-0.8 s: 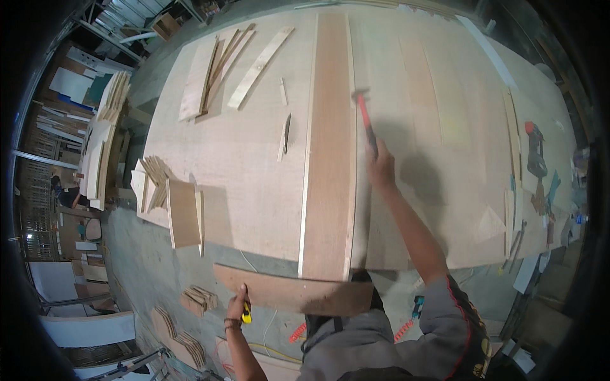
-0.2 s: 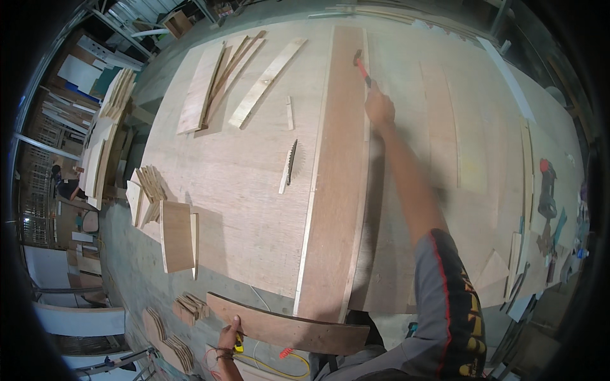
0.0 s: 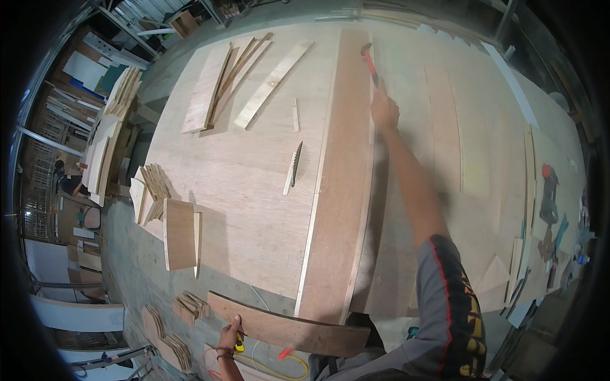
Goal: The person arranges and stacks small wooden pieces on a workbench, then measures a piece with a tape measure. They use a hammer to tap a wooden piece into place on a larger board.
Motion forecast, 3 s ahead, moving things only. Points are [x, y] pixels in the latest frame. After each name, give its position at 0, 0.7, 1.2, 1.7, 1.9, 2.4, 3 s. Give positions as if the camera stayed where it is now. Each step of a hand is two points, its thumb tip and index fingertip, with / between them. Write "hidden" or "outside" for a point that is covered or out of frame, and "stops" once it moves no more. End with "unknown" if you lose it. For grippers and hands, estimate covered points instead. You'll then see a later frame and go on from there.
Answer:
red and black hammer: [371, 67] [404, 140] [404, 193] stops
long wooden board with angled end panel: [340, 190] [343, 196] [336, 251] [363, 281] [354, 276] [353, 247] [339, 215]
yellow tape measure: [239, 344] [235, 349] [237, 374] [277, 358] [271, 339] [262, 313] hidden
left hand: [236, 316]/[242, 332] [233, 325]/[237, 336] [255, 377]/[258, 365] [287, 351]/[294, 339] [283, 328]/[286, 316] [273, 297]/[269, 286] [290, 194]/[282, 186]
right hand: [376, 94]/[380, 83] [406, 167]/[411, 145] [326, 364]/[338, 341] [365, 368]/[383, 358] [360, 373]/[375, 361] [357, 349]/[356, 340] [344, 334]/[337, 331]

